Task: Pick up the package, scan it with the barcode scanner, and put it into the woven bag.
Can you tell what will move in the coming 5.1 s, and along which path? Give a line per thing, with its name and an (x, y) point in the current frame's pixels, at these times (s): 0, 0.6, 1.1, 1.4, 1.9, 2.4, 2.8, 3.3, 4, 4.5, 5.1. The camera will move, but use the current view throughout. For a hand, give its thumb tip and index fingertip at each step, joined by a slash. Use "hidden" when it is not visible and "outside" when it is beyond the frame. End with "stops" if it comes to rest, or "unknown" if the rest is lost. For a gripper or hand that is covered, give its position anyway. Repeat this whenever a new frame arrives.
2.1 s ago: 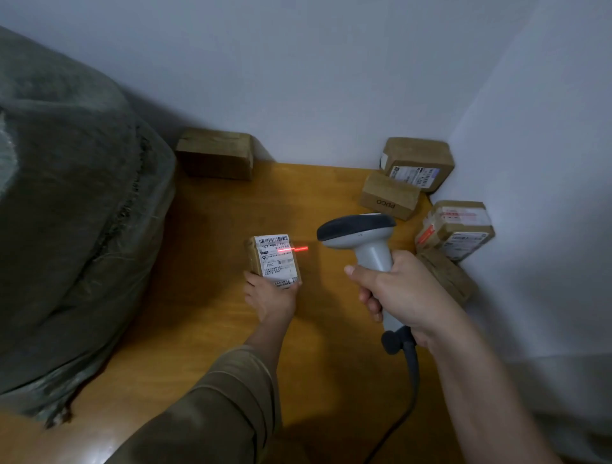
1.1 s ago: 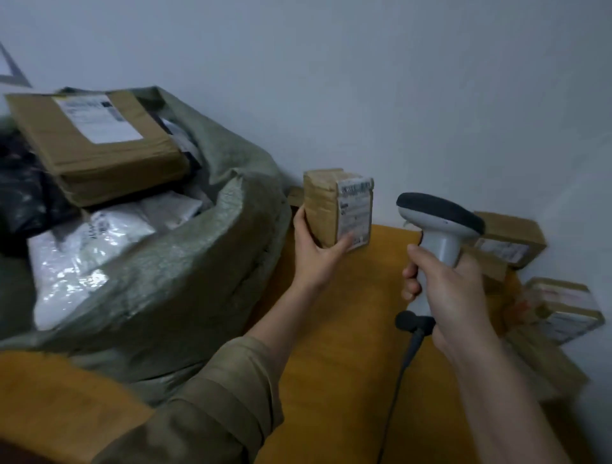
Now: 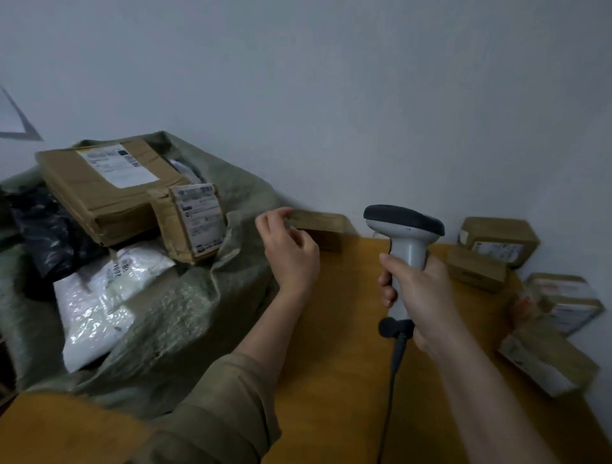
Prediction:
gray barcode scanner: (407, 251) (587, 314) outside (575, 323) (468, 329) (446, 334) (447, 330) (449, 306) (475, 308) (489, 311) (426, 344)
small cardboard box with red-cornered label: (547, 359) (533, 370) (520, 381) (449, 344) (382, 352) (348, 333) (366, 333) (368, 333) (369, 332) (370, 332) (378, 350)
left hand: (296, 230)/(293, 211) (488, 317)/(495, 303) (519, 366)/(534, 345) (464, 353)/(442, 331) (382, 346)/(367, 350) (357, 337)/(329, 338) (386, 351)/(361, 346) (385, 351)/(359, 350) (386, 351)/(360, 350) (387, 350)/(361, 351) (393, 374)/(357, 347)
right hand: (379, 254)/(385, 259) (552, 311)/(555, 316) (599, 339)/(598, 341) (547, 323)/(552, 326) (446, 335)/(450, 336) (428, 341)/(431, 344) (428, 337)/(433, 343) (429, 318)/(436, 324) (450, 324)/(463, 331) (462, 326)/(473, 331) (405, 346)/(400, 342)

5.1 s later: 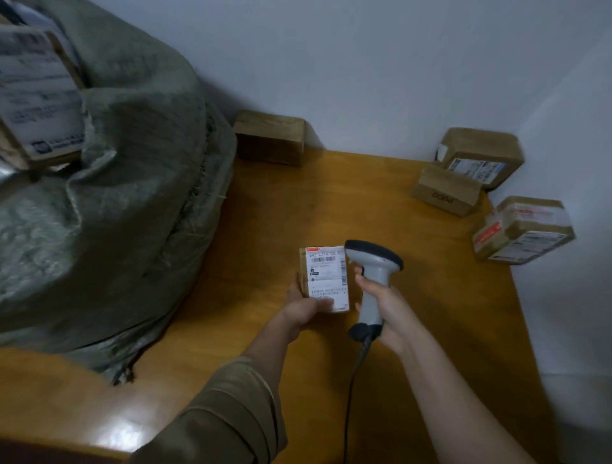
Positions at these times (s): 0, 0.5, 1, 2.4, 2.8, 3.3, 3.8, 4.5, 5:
gray barcode scanner: (375, 276) (365, 246) (177, 182) (30, 194) (125, 124) (170, 103) outside outside (195, 68)
small cardboard box with red-cornered label: (324, 278) (307, 216) outside (15, 152) (55, 220) stops
green woven bag: (115, 191) (115, 191) (115, 191) (70, 232) (96, 223) (123, 231) (114, 192) (136, 206) (165, 205)
left hand: (338, 303)/(304, 274) (288, 252)/(269, 214) outside outside outside outside outside outside outside
right hand: (350, 278)/(347, 272) (329, 242)/(330, 229) (105, 194)/(150, 158) outside/(49, 171) (61, 139)/(134, 113) (131, 123)/(183, 115) outside outside (168, 78)/(186, 80)

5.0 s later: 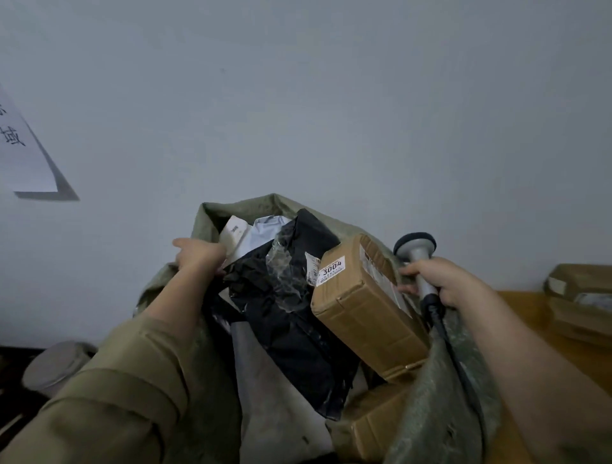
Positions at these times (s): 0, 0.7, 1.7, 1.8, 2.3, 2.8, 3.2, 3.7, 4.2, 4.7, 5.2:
gray barcode scanner: (420, 265) (502, 181) (504, 350) (502, 366) (608, 376) outside outside outside outside outside outside
green woven bag: (311, 359) (284, 334) (297, 383) (301, 392) (308, 410) (302, 417) (419, 393) stops
left hand: (216, 249)/(182, 247) (99, 190)/(111, 184) (407, 462)/(357, 458) outside outside outside outside/(490, 448) outside outside outside outside
right hand: (399, 274)/(402, 270) (450, 196)/(472, 180) (469, 351)/(480, 351) (467, 379)/(479, 371) (559, 378)/(590, 372) outside outside outside outside outside outside

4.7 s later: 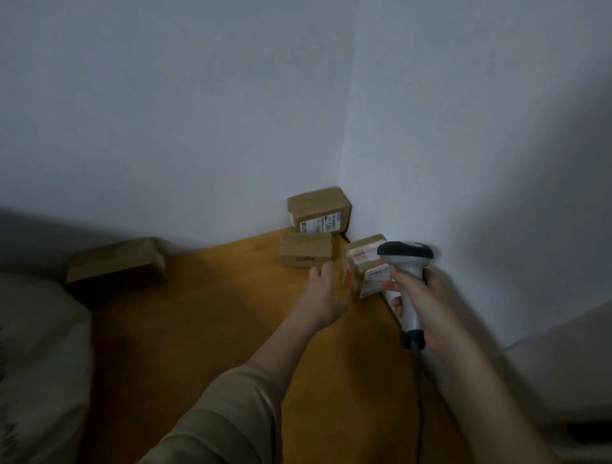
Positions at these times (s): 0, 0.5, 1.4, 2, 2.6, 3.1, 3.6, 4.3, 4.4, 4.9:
gray barcode scanner: (408, 277) (410, 258) (274, 330) (264, 336) (267, 329) (250, 333) (257, 330) (268, 342) (264, 316) (108, 232)
cardboard box with red-printed tape: (368, 266) (364, 269) (235, 363) (237, 355) (237, 354) (238, 354) (238, 355) (242, 345) (225, 313) outside
left hand: (349, 297)/(333, 257) (369, 281)/(366, 252) (249, 377)/(196, 372) (252, 384)/(213, 381) (254, 384)/(220, 383) (255, 384)/(221, 385) (258, 385)/(228, 385) (236, 375)/(227, 364) (218, 348)/(202, 335) outside
right hand: (389, 268)/(388, 268) (392, 252)/(392, 254) (256, 317)/(259, 331) (240, 318)/(243, 343) (238, 305)/(250, 338) (218, 306)/(232, 342) (230, 308)/(241, 341) (245, 356)/(248, 352) (240, 327)/(240, 323) (25, 255)/(83, 207)

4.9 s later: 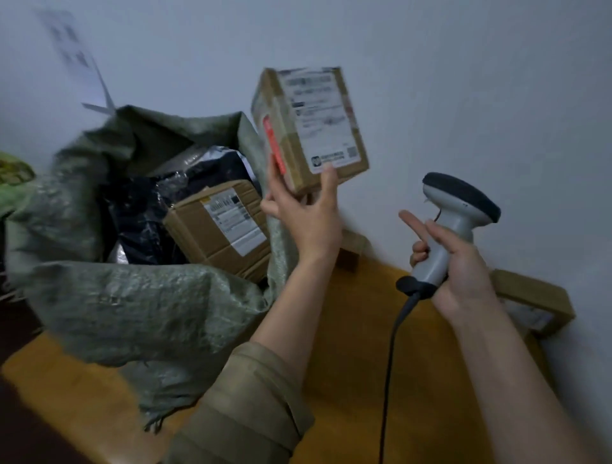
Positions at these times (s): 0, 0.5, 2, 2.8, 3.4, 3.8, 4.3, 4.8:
gray barcode scanner: (449, 230) (360, 234) (544, 343) (538, 352) (481, 354) (491, 363) (496, 388) (499, 385)
cardboard box with red-printed tape: (310, 129) (162, 168) hidden hidden hidden hidden hidden hidden
small PUCO cardboard box: (495, 323) (495, 323) (505, 314) (461, 344) (400, 366) (405, 389) (395, 380) (391, 373)
left hand: (330, 167)/(281, 154) (181, 185)/(148, 194) (469, 318)/(490, 299) (462, 355)/(438, 334) (385, 383)/(383, 382) (381, 373)/(367, 350) (408, 392)/(377, 396) (423, 405)/(384, 400)
right hand: (424, 222)/(427, 208) (328, 228)/(342, 211) (519, 330)/(535, 329) (514, 341)/(529, 340) (470, 339)/(463, 345) (481, 346)/(471, 357) (485, 372)/(476, 381) (492, 369)/(480, 378)

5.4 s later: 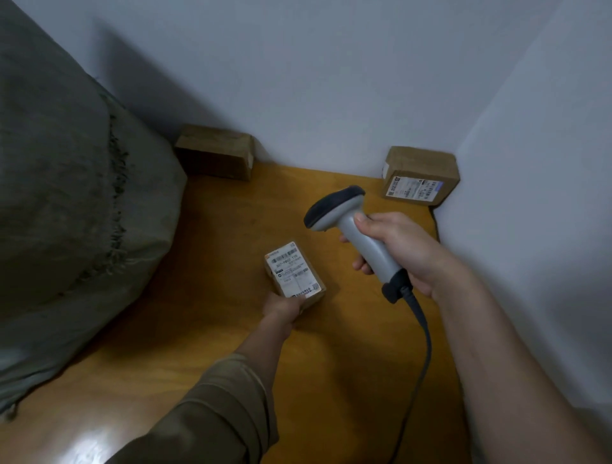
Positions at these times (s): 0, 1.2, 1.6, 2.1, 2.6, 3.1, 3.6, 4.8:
gray barcode scanner: (356, 230) (420, 214) (520, 258) hidden hidden hidden (407, 136) (333, 179)
small PUCO cardboard box: (295, 275) (291, 256) (283, 218) (160, 47) outside outside outside hidden
long plain brown cardboard box: (215, 152) (215, 152) (215, 152) (215, 152) (215, 152) (215, 152) (215, 152) (267, 189)
left hand: (304, 298)/(288, 296) (301, 291)/(281, 290) (280, 274)/(256, 269) (22, 152)/outside outside outside (228, 172)/(231, 159) (272, 162)/(263, 156)
right hand: (350, 213)/(341, 234) (418, 184)/(397, 209) (537, 189)/(459, 258) unknown

